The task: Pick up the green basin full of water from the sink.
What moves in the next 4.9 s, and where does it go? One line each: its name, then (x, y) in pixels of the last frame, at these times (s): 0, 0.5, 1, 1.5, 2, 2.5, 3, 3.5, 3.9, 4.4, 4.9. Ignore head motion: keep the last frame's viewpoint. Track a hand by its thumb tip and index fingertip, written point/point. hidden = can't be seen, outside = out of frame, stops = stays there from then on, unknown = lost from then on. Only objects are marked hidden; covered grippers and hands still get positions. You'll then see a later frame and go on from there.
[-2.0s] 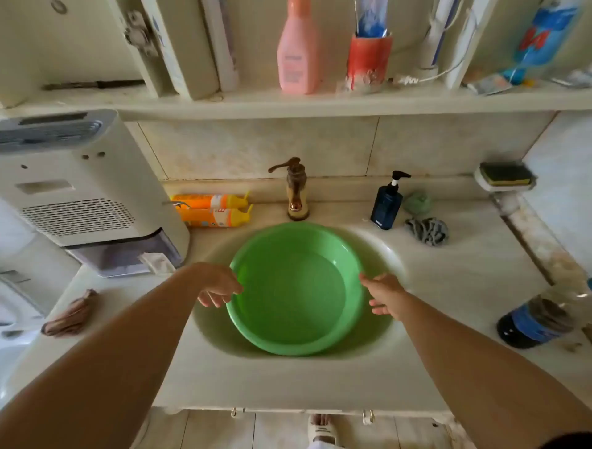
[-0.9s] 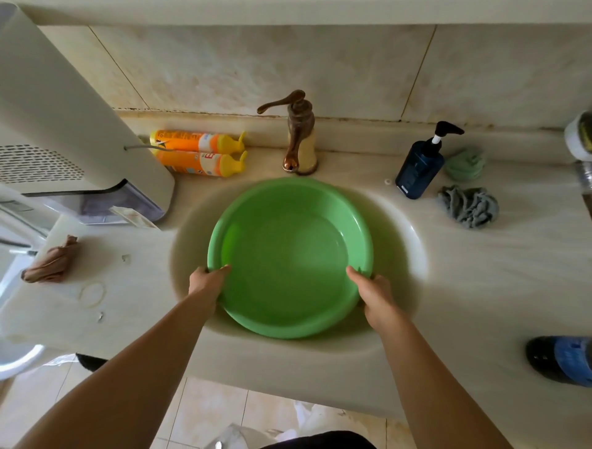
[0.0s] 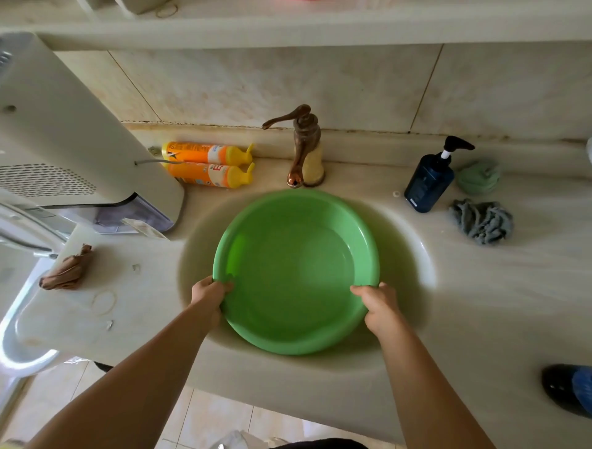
green plastic basin: (296, 271) (289, 278) (269, 292) (235, 330) (191, 353) (177, 349) (160, 336) (154, 327) (153, 326) (149, 327) (106, 363)
left hand: (235, 287)/(231, 279) (225, 290)/(219, 283) (200, 305)/(193, 298) (149, 344)/(145, 329) (115, 372)/(105, 370) (98, 373)/(94, 372) (77, 373)/(78, 373) (67, 379)/(69, 377) (67, 380)/(70, 376) (79, 377)/(77, 376) (46, 401)/(39, 409)
right hand: (348, 290)/(358, 284) (344, 295)/(359, 288) (336, 311)/(344, 294) (307, 348)/(317, 331) (273, 358)/(278, 337) (256, 343)/(264, 326) (236, 304)/(247, 305) (227, 280)/(245, 279) (226, 280)/(245, 278) (217, 283)/(229, 284) (178, 315)/(190, 308)

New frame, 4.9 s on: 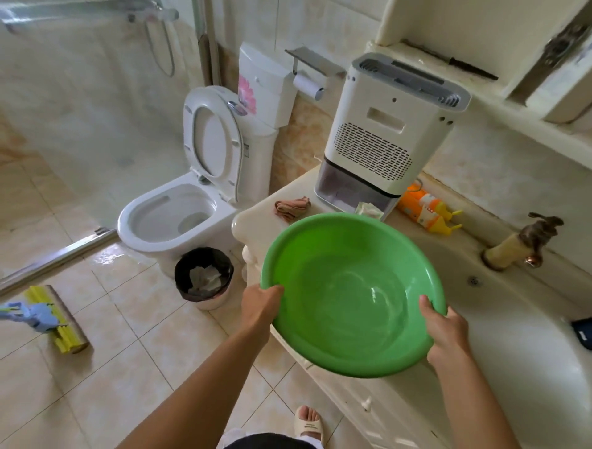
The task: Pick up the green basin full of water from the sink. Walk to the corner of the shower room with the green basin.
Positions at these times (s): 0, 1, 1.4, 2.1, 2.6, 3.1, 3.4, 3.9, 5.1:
green plastic basin: (352, 294) (112, 245) (40, 181) outside outside outside outside outside outside
left hand: (280, 289)/(280, 292) (16, 293)/(21, 292) outside outside outside outside outside outside outside
right hand: (417, 297)/(418, 297) (180, 204)/(184, 206) (106, 140)/(112, 144) (50, 114)/(59, 120) outside outside outside outside outside

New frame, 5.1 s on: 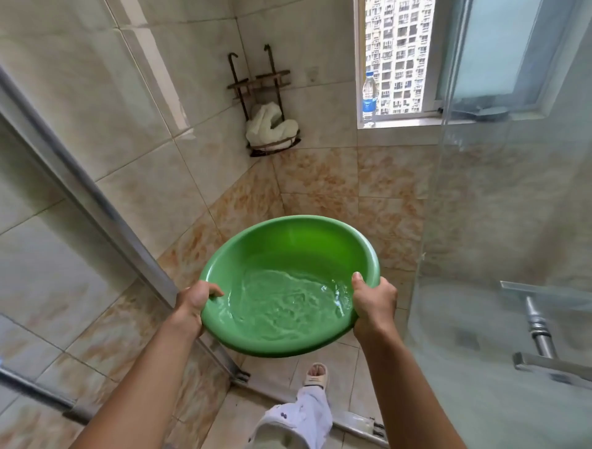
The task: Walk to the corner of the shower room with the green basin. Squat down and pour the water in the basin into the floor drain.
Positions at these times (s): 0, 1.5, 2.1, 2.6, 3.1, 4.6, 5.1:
green plastic basin: (290, 285) (309, 184) (380, 160) (427, 158) (430, 170) (492, 220) (481, 249)
left hand: (222, 297)/(221, 292) (274, 188)/(273, 188) (346, 162)/(346, 160) (396, 154)/(394, 153) (407, 156)/(407, 158) (454, 202)/(456, 200) (448, 230)/(449, 230)
right hand: (355, 274)/(355, 278) (349, 178)/(347, 180) (418, 161)/(419, 162) (467, 162)/(469, 165) (460, 185)/(461, 191) (531, 247)/(532, 249) (507, 279)/(511, 277)

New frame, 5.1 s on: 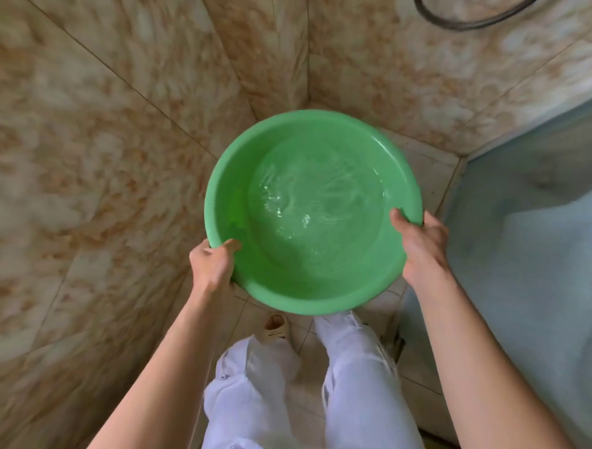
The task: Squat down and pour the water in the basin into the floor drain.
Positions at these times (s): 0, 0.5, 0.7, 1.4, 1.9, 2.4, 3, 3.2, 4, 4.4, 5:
green plastic basin: (313, 212) (305, 226) (310, 211) (328, 213) (326, 211) (342, 216) (353, 223) (351, 223) (342, 225) (336, 224) (333, 222)
left hand: (240, 243)/(237, 238) (269, 251)/(267, 249) (275, 234)/(272, 229) (293, 225)/(290, 219) (291, 220)/(289, 218) (307, 222)/(307, 222) (319, 229)/(320, 232) (318, 229)/(318, 233) (312, 233)/(310, 233) (311, 235)/(310, 233) (306, 233)/(306, 233)
right hand: (389, 211)/(391, 207) (348, 220)/(351, 215) (354, 204)/(356, 200) (366, 211)/(371, 206) (362, 214)/(367, 205) (375, 220)/(384, 212) (383, 225)/(393, 217) (380, 224)/(390, 216) (372, 230)/(376, 229) (365, 230)/(368, 230) (361, 222)/(368, 222)

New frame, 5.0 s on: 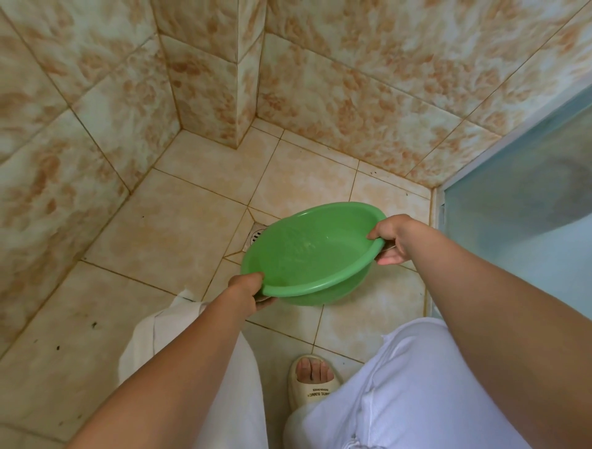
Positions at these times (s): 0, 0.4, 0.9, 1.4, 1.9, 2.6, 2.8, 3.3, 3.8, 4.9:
green plastic basin: (314, 253) (311, 250) (308, 243) (308, 236) (303, 228) (284, 223) (291, 228) (280, 222) (269, 209) (245, 185)
left hand: (266, 279)/(263, 280) (254, 274)/(252, 273) (251, 283)/(256, 276) (261, 287)/(264, 279) (267, 287)/(269, 283) (277, 291)/(281, 289) (282, 293)/(290, 287) (290, 281)/(294, 281) (273, 281)/(279, 281) (264, 275)/(269, 274)
right hand: (367, 243)/(374, 246) (364, 234)/(373, 238) (355, 215)/(362, 223) (348, 208)/(358, 213) (322, 195)/(333, 195) (279, 195)/(282, 169) (262, 190)/(269, 163) (241, 200)/(246, 159) (294, 192)/(271, 156) (290, 185)/(250, 153)

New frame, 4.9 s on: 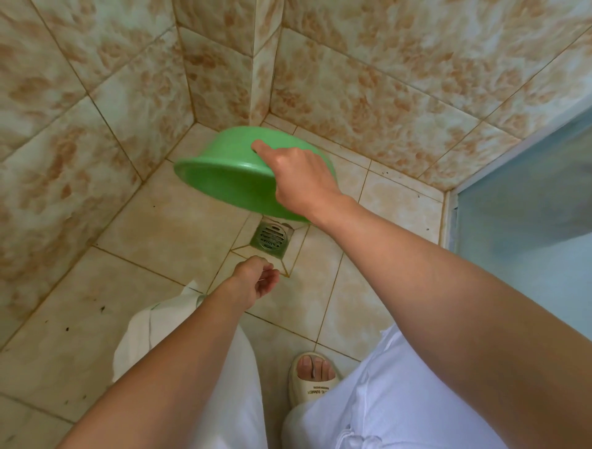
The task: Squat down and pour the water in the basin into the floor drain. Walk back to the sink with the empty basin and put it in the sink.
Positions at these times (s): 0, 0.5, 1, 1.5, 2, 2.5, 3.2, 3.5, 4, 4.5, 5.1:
green plastic basin: (254, 176) (263, 183) (297, 296) hidden hidden hidden hidden hidden hidden hidden hidden
left hand: (269, 268)/(275, 268) (276, 260)/(284, 261) (259, 359)/(252, 408) unknown
right hand: (299, 178)/(261, 145) (284, 206)/(257, 161) (346, 289)/(354, 275) unknown

